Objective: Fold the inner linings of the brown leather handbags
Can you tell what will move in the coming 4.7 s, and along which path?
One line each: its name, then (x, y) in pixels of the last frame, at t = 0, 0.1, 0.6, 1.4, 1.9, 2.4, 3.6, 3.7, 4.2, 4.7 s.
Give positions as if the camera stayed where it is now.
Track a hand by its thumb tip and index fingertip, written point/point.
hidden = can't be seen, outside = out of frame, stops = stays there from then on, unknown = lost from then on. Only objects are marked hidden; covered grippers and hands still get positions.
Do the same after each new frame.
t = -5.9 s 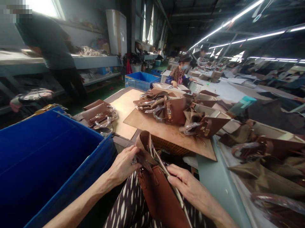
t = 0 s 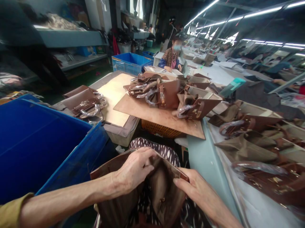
brown leather handbag: (142, 193) (143, 192) (143, 189) (147, 193) (147, 192) (148, 190) stops
left hand: (148, 166)/(157, 162) (153, 166)/(159, 162) (161, 168)/(159, 176) (164, 182)/(173, 170) (168, 180)/(173, 183) (166, 164)/(164, 168) (157, 153)/(161, 151) (157, 153)/(161, 152) (156, 153)/(157, 158) (156, 152)/(156, 157)
right hand: (176, 179)/(176, 186) (177, 178)/(176, 185) (176, 173)/(170, 170) (178, 179)/(169, 167) (178, 175)/(171, 170) (179, 174)/(177, 180) (178, 175)/(177, 183) stops

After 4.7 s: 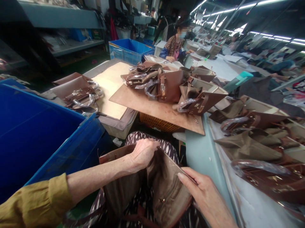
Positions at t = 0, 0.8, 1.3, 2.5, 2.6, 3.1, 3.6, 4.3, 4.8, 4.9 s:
brown leather handbag: (145, 187) (155, 194) (157, 192) (155, 188) (155, 188) (153, 190) (157, 190) stops
left hand: (155, 148)/(154, 152) (157, 151)/(162, 151) (160, 156)/(170, 150) (153, 164)/(162, 143) (148, 163)/(155, 141) (141, 153)/(159, 148) (151, 153)/(153, 158) (150, 150)/(156, 152) (155, 150)/(156, 155) (154, 149)/(154, 156)
right hand: (179, 174)/(177, 181) (202, 173)/(192, 170) (192, 167)/(185, 169) (165, 153)/(162, 155) (165, 153)/(163, 155) (167, 153)/(165, 158) (168, 151)/(165, 152) stops

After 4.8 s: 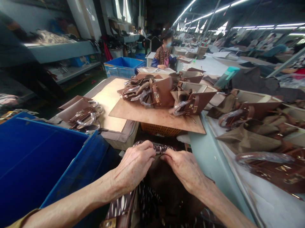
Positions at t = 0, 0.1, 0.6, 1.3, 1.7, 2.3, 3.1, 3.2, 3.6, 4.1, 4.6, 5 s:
brown leather handbag: (161, 196) (160, 196) (161, 196) (157, 192) (157, 193) (158, 192) (151, 184) (150, 184) (150, 180) (136, 158) (141, 178) (142, 176)
left hand: (151, 157)/(153, 162) (151, 156)/(152, 163) (150, 155)/(151, 161) (143, 157)/(145, 160) (145, 157)/(147, 162) (138, 165)/(149, 157) (142, 156)/(151, 152) (142, 156)/(150, 153) (137, 164)/(142, 153) (117, 147)/(127, 141) (130, 154)/(133, 147) (128, 151)/(131, 148)
right hand: (165, 156)/(165, 158) (164, 157)/(164, 156) (159, 154)/(155, 154) (157, 153)/(156, 157) (157, 154)/(157, 159) (150, 154)/(149, 160) (152, 148)/(153, 150) (151, 148)/(153, 150) (149, 145)/(148, 151) (146, 135)/(149, 140) (157, 154)/(157, 160) (157, 153)/(156, 161)

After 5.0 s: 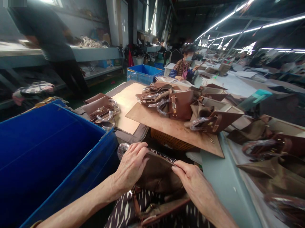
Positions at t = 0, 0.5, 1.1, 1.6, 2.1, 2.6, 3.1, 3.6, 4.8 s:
brown leather handbag: (157, 187) (157, 188) (157, 187) (158, 188) (159, 187) (159, 187) (157, 188) (158, 186) (149, 193)
left hand: (145, 157)/(149, 154) (150, 157)/(156, 158) (155, 157)/(157, 162) (155, 156)/(153, 159) (155, 155)/(155, 160) (154, 156)/(156, 154) (150, 156)/(155, 146) (157, 155)/(157, 155) (148, 170)/(151, 161)
right hand: (175, 166)/(173, 174) (174, 164)/(170, 171) (171, 163)/(169, 170) (171, 162)/(168, 168) (172, 162)/(169, 168) (172, 163)/(169, 166) (166, 161)/(162, 164) (168, 162)/(169, 171) (154, 166)/(155, 176)

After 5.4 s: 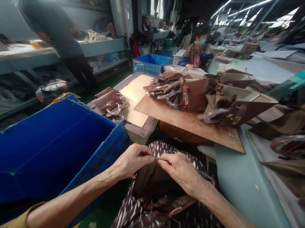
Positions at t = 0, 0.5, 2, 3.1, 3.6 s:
brown leather handbag: (160, 188) (161, 190) (167, 191) (195, 175) (194, 167)
left hand: (154, 159)/(153, 163) (152, 163)/(152, 166) (149, 164)/(149, 170) (146, 162)/(147, 141) (158, 168)/(162, 152)
right hand: (160, 160)/(164, 172) (156, 162)/(161, 174) (185, 168)/(195, 181) (232, 159)/(228, 149) (235, 158)/(223, 144)

